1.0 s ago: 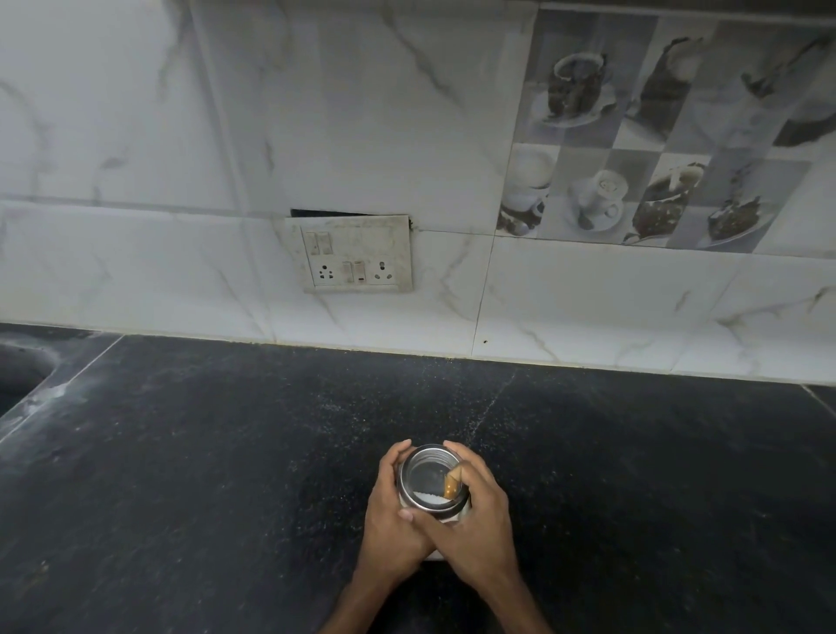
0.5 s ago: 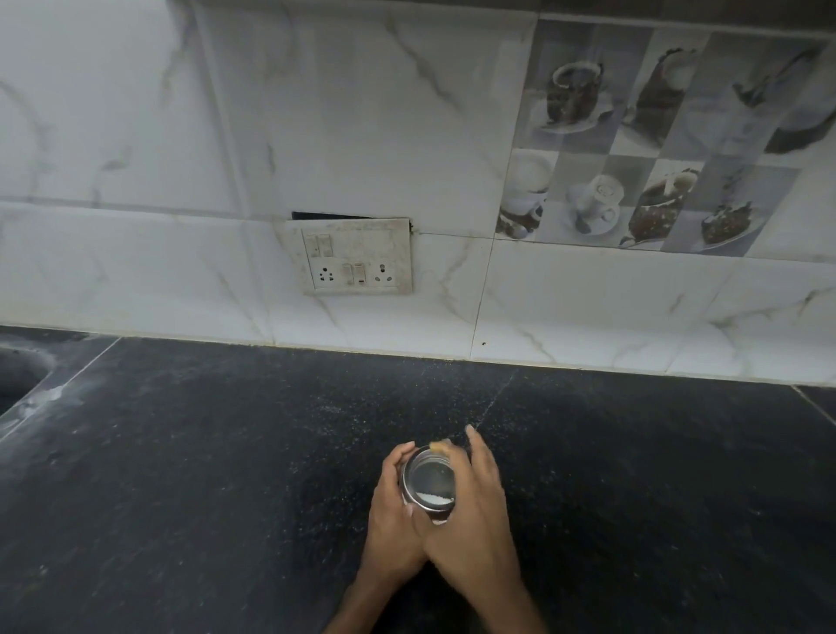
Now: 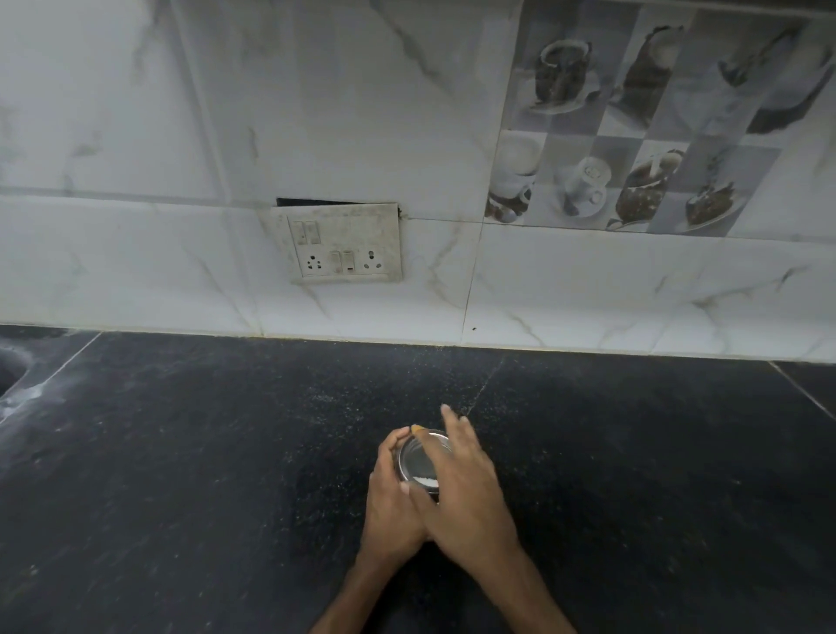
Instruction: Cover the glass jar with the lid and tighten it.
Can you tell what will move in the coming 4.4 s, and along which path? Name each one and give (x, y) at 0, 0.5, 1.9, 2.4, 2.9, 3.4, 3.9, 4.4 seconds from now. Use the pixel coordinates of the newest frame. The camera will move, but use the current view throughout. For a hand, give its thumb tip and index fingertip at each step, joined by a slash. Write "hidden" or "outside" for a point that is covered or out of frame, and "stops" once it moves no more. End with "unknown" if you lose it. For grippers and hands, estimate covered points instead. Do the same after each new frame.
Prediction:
round metal jar lid: (426, 461) (426, 462) (432, 463) (430, 461) (429, 462) (429, 463) (431, 450) (427, 361)
glass jar with white contents: (427, 495) (428, 500) (432, 501) (432, 500) (431, 498) (431, 499) (434, 486) (427, 389)
left hand: (454, 483)/(416, 434) (447, 477)/(414, 429) (468, 487)/(409, 425) (465, 490)/(412, 425) (461, 501)/(412, 422) (460, 513)/(424, 422) (452, 484)/(418, 417) (439, 382)/(425, 347)
right hand: (403, 474)/(414, 418) (391, 465)/(420, 412) (401, 515)/(442, 442) (400, 470)/(422, 408) (392, 488)/(409, 419) (404, 490)/(410, 423) (402, 473)/(452, 421) (408, 368)/(442, 348)

